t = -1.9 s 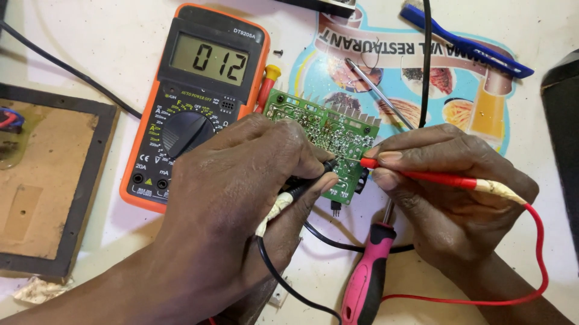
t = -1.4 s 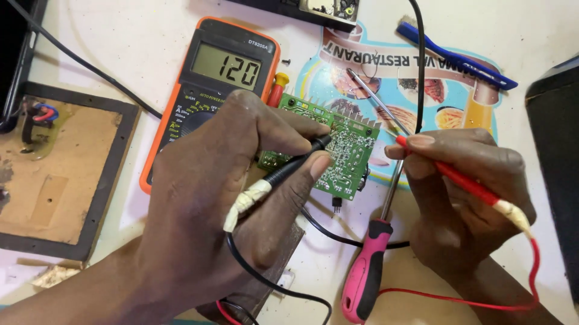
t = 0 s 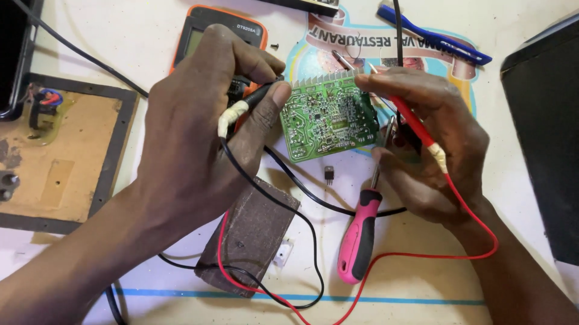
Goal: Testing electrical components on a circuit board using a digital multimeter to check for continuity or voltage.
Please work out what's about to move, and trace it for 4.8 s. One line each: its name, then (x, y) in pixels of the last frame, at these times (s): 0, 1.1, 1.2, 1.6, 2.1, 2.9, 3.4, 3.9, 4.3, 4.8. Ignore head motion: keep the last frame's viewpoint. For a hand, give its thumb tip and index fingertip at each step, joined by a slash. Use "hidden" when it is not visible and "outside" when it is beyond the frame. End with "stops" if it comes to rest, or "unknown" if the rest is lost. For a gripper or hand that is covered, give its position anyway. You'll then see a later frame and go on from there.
green circuit board with heatsink: (327, 117) (339, 116) (337, 117) (338, 104) (378, 117) (372, 130) (374, 139) (335, 132) (345, 99) (345, 99)
red multimeter probe: (410, 118) (471, 134) (537, 95) (552, 140) (514, 177) (518, 185) (522, 183) (482, 156) (455, 167) (418, 183)
black multimeter probe: (253, 97) (430, 165) (482, 140) (486, 154) (490, 152) (499, 155) (500, 156) (432, 125) (394, 250) (284, 93)
left hand: (281, 87)/(262, 86) (346, 191)/(348, 100) (335, 189)/(336, 75) (337, 156)/(312, 57) (367, 171)/(321, 82) (379, 198)/(316, 97) (378, 218)/(321, 110) (329, 186)/(323, 85) (355, 226)/(379, 160) (305, 126)/(273, 141)
right hand: (378, 146)/(383, 83) (508, 148)/(465, 150) (569, 119)/(531, 114) (537, 71)/(486, 74) (469, 128)/(467, 106) (475, 124)/(460, 108) (473, 124)/(459, 119) (414, 130)/(423, 110) (353, 242)/(368, 199) (380, 170)/(398, 132)

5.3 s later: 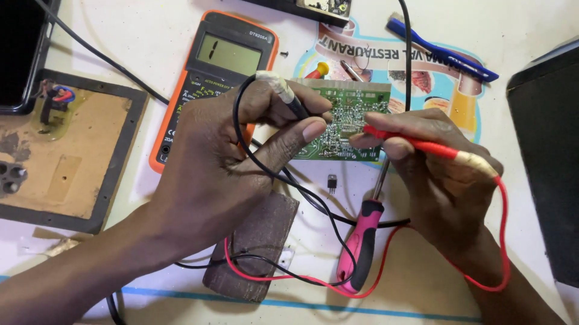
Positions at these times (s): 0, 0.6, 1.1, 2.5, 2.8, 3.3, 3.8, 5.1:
red multimeter probe: (423, 146) (432, 130) (435, 131) (416, 135) stops
black multimeter probe: (293, 102) (289, 92) (292, 95) (318, 93) (316, 94) (319, 99) (327, 104) (317, 96)
left hand: (318, 125)/(292, 145) (315, 105)/(315, 121) (318, 108)/(311, 130) (346, 103)/(341, 107) (342, 102)/(338, 108) (345, 109)/(343, 111) (349, 111)/(347, 114) (341, 103)/(344, 103)
right hand: (391, 143)/(377, 119) (416, 129)/(399, 93) (417, 128)/(400, 94) (382, 128)/(391, 125) (378, 127)/(388, 123) (377, 127)/(385, 124) (376, 128)/(388, 125) (377, 128)/(391, 124)

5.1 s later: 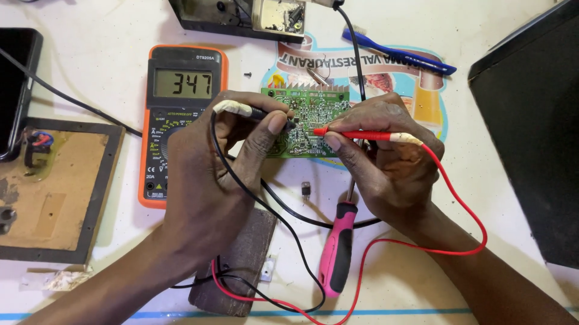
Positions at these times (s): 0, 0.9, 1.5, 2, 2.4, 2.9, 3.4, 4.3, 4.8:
red multimeter probe: (365, 135) (364, 134) (365, 133) (364, 132) (363, 133) (388, 138) (396, 131) (392, 142) (426, 114)
black multimeter probe: (256, 114) (260, 116) (265, 117) (269, 119) (271, 118) (241, 121) (214, 105) (150, 89) (165, 102)
left hand: (278, 118)/(283, 116) (283, 121)/(287, 118) (287, 123)/(290, 123) (291, 127)/(294, 123) (292, 127)/(294, 130) (265, 127)/(268, 133) (236, 108)/(246, 105) (174, 93)/(198, 79) (151, 113)/(193, 95)
right hand: (328, 134)/(339, 129) (332, 132)/(338, 128) (334, 131)/(341, 127) (333, 129)/(338, 126) (329, 130)/(337, 126) (358, 132)/(368, 127) (369, 122)/(381, 113) (363, 125)/(377, 121) (409, 104)/(406, 87)

